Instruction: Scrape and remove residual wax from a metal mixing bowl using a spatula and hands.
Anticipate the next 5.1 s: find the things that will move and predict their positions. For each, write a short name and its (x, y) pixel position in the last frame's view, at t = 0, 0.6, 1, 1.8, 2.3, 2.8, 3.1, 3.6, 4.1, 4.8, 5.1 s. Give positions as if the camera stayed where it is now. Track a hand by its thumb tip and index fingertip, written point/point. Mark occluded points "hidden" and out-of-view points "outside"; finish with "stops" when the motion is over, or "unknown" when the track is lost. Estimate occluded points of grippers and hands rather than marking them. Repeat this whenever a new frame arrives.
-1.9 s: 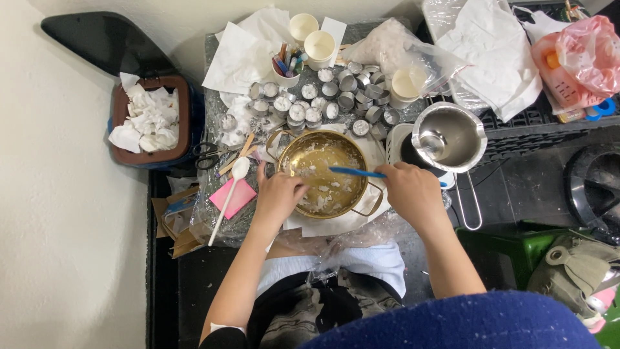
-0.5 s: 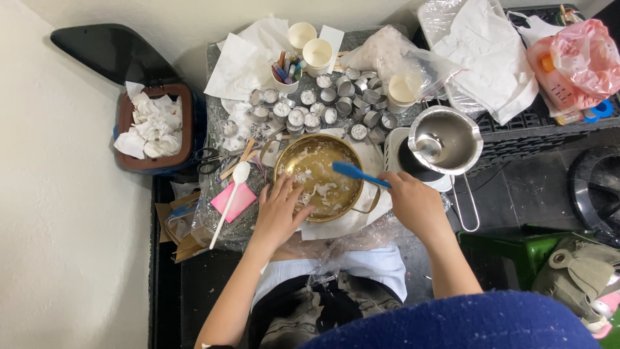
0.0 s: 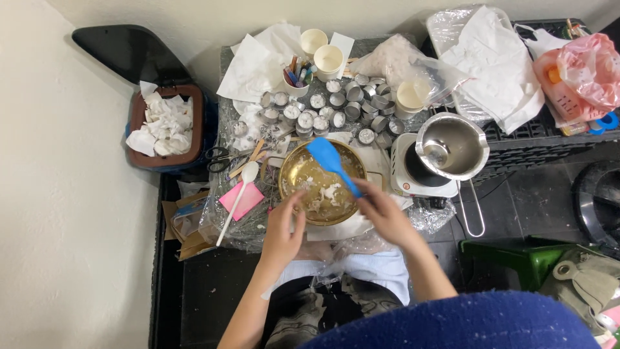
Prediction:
blue silicone spatula: (337, 169) (238, 163) (264, 173) (271, 172) stops
gold two-handled metal bowl: (323, 181) (323, 181) (323, 185) (451, 86) (476, 93) (468, 95) (478, 92) (480, 99) (499, 103) (506, 114) (503, 110)
left hand: (308, 214)/(307, 196) (245, 170)/(242, 165) (256, 166)/(257, 169) (398, 113)/(396, 88) (421, 114)/(416, 87) (411, 118)/(413, 98) (420, 115)/(419, 91) (424, 121)/(421, 89) (440, 131)/(437, 90) (446, 149)/(452, 105) (441, 145)/(441, 103)
right hand: (359, 203)/(352, 181) (362, 195)/(366, 178) (361, 193)/(373, 173) (500, 107)/(507, 94) (455, 135)/(457, 117) (435, 133)/(433, 117) (457, 127)/(457, 105) (450, 145)/(449, 128) (453, 151)/(458, 131) (463, 148)/(464, 135) (474, 144)/(474, 134)

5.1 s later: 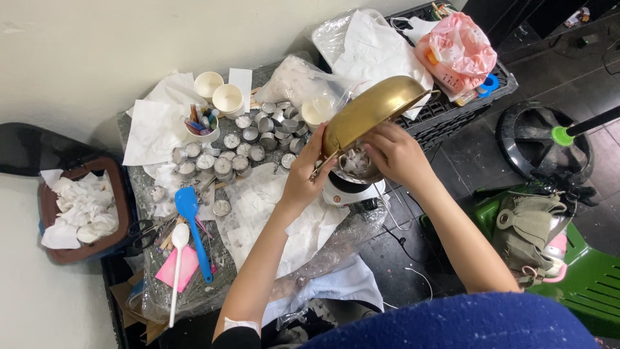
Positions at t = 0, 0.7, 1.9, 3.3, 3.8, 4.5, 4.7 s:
gold two-handled metal bowl: (373, 114) (359, 114) (361, 107) (363, 112) (361, 116) (359, 113) (361, 107)
left hand: (335, 158)/(321, 123) (324, 152)/(308, 122) (324, 149)/(310, 122) (321, 155)/(309, 127) (323, 157)/(311, 128) (324, 160)/(313, 135) (325, 159)/(315, 132)
right hand: (367, 146)/(364, 138) (380, 124)/(381, 94) (345, 131)/(335, 109) (337, 136)/(330, 121) (333, 138)/(334, 131) (329, 126)/(341, 115) (333, 116)/(348, 111)

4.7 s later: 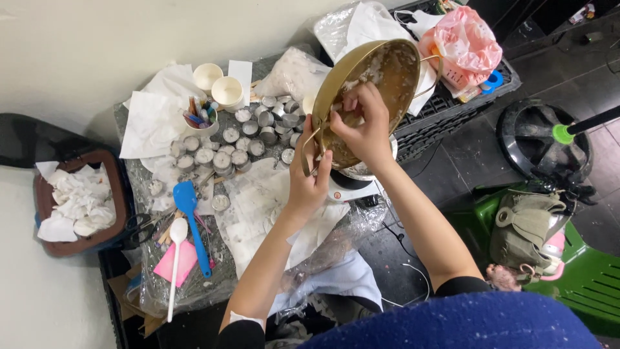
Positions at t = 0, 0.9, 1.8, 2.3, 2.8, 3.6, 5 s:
gold two-handled metal bowl: (365, 103) (369, 104) (363, 111) (363, 114) (319, 96) (322, 100) (317, 102)
left hand: (328, 155)/(318, 128) (329, 152)/(313, 120) (322, 149)/(307, 119) (324, 151)/(309, 121) (284, 145)/(271, 122) (285, 153)/(268, 130) (284, 151)/(267, 127)
right hand: (336, 112)/(352, 106) (342, 107)/(351, 106) (346, 122)/(350, 108) (345, 123)/(347, 115) (381, 138)/(392, 133) (384, 145)/(377, 140) (372, 152)/(373, 140)

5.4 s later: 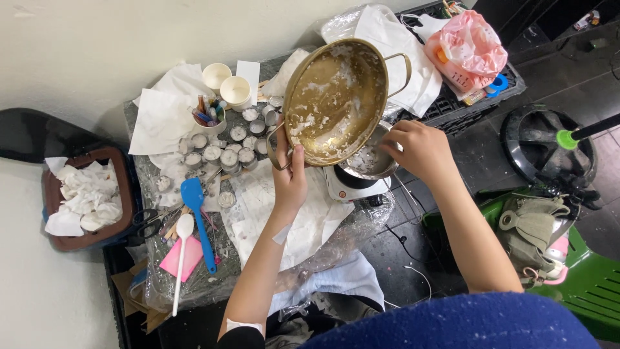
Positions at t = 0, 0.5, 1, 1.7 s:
gold two-handled metal bowl: (335, 102) (340, 109) (347, 114) (239, 190)
left hand: (298, 146)/(281, 119) (302, 151)/(287, 123) (311, 151)/(295, 119) (190, 212)/(202, 199)
right hand: (383, 147)/(387, 143) (386, 130)/(375, 119) (384, 132)/(372, 122) (371, 162)/(372, 159)

